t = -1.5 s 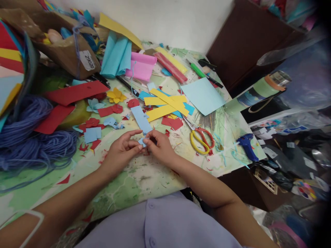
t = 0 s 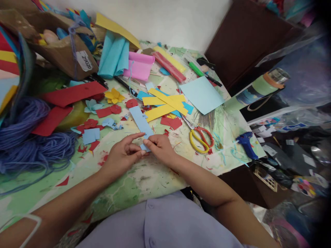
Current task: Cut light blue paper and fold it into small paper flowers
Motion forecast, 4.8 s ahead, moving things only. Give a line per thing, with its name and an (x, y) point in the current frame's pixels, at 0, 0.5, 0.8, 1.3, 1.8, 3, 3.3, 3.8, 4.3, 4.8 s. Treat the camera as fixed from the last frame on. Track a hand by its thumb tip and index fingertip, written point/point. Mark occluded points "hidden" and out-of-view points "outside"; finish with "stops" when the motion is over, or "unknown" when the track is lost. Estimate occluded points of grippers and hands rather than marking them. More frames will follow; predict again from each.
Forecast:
small light blue paper piece: (145, 147) (143, 141) (141, 140) (143, 139) (143, 141) (143, 140) (143, 138) (143, 141) (142, 143) (142, 140)
left hand: (146, 152)/(144, 134) (143, 145)/(139, 142) (141, 144)/(137, 138) (142, 145)/(139, 140) (144, 147)/(140, 141) (143, 146)/(137, 130) (144, 144)/(142, 142) (141, 144)/(142, 148) (140, 141)/(139, 142) (140, 142)/(139, 144)
right hand: (143, 140)/(153, 150) (145, 140)/(144, 138) (143, 147)/(140, 144) (142, 142)/(142, 144) (142, 142)/(145, 135) (143, 140)/(149, 136) (145, 137)/(149, 134) (141, 143)/(141, 140) (147, 143)/(141, 143) (143, 145)/(139, 146)

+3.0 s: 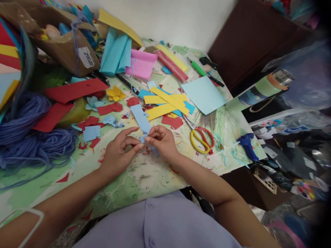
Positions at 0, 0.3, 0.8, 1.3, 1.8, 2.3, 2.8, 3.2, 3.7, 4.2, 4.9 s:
left hand: (143, 145)/(138, 128) (145, 143)/(143, 140) (142, 143)/(142, 146) (141, 140)/(139, 141) (140, 140)/(139, 143) (143, 143)/(143, 140) (141, 142)/(141, 143) (142, 144)/(141, 146) (142, 146)/(143, 141) stops
right hand: (144, 138)/(150, 135) (145, 136)/(150, 133) (141, 141)/(142, 139) (147, 141)/(141, 141) (143, 144)/(140, 144) (145, 137)/(146, 140) (143, 140)/(145, 141) (143, 139)/(146, 136) (146, 138)/(153, 135) (147, 136)/(149, 137) (147, 137)/(150, 140)

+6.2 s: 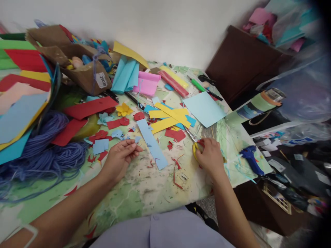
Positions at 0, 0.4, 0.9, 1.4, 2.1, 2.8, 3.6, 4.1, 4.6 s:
small light blue paper piece: (137, 140) (135, 139) (136, 140) (145, 154) (133, 140) stops
scissors with yellow and red handles: (196, 143) (196, 143) (205, 142) (149, 140) (154, 143) (150, 149) stops
left hand: (138, 144)/(135, 143) (136, 145)/(133, 143) (140, 146)/(138, 149) (149, 158)/(146, 162) (137, 144)/(133, 142) (137, 143)/(132, 143) (137, 145)/(132, 144) (136, 144)/(134, 142) (133, 146)/(133, 143)
right hand: (200, 149)/(201, 140) (203, 153)/(202, 143) (205, 150)/(213, 141) (145, 148)/(152, 133) (152, 153)/(157, 136) (149, 159)/(151, 140) (149, 161)/(150, 142) stops

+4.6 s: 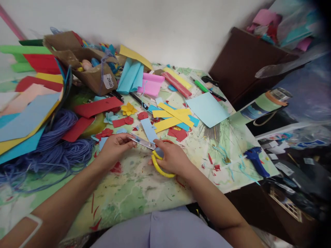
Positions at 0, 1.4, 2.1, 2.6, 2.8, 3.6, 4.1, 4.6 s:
small light blue paper piece: (137, 140) (135, 132) (137, 134) (136, 135) (136, 135) (136, 137) stops
scissors with yellow and red handles: (155, 148) (158, 141) (155, 146) stops
left hand: (137, 143)/(137, 140) (134, 138)/(132, 134) (139, 140)/(135, 136) (140, 140)/(135, 136) (140, 140)/(135, 136) (140, 141)/(136, 137) (138, 141)/(136, 139) (137, 143)/(135, 140)
right hand: (152, 158)/(152, 142) (155, 151)/(158, 134) (154, 155)/(155, 138) (154, 157)/(154, 138) (153, 158)/(153, 139) (152, 159)/(152, 140) (152, 159)/(153, 139) (155, 157)/(153, 138)

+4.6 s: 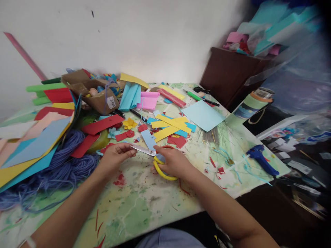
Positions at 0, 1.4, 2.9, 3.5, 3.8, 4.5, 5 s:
small light blue paper piece: (136, 148) (135, 143) (135, 148) (137, 147) (143, 153) (148, 160) (151, 159)
scissors with yellow and red handles: (155, 156) (156, 149) (154, 152) (170, 141) (193, 142) (195, 144) (195, 144)
left hand: (138, 151)/(135, 150) (138, 147)/(133, 144) (138, 150)/(136, 149) (140, 150)/(137, 148) (144, 154)/(144, 151) (152, 161)/(150, 155) (151, 158)/(148, 153)
right hand: (156, 165)/(153, 146) (156, 160)/(157, 143) (155, 164)/(155, 145) (171, 150)/(173, 139) (197, 147)/(196, 140) (152, 160)/(152, 167) (153, 158)/(148, 161)

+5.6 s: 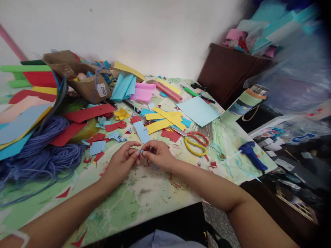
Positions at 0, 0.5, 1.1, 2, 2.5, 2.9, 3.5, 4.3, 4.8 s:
small light blue paper piece: (142, 152) (144, 151) (143, 154) (144, 154) (142, 152) (141, 151) (142, 152) (122, 150) (122, 146)
left hand: (142, 150)/(142, 145) (144, 154)/(145, 152) (141, 156)/(143, 158) (144, 156)/(146, 152) (141, 150)/(141, 155) (141, 150)/(141, 155) (141, 152)/(139, 157) (119, 148)/(114, 157) (121, 140)/(121, 139)
right hand: (144, 153)/(142, 153) (146, 155)/(143, 156) (146, 154)/(146, 153) (144, 148)/(147, 147) (141, 150)/(143, 144) (140, 154)/(144, 155) (142, 150)/(143, 151) (122, 141)/(126, 139) (122, 138)/(124, 141)

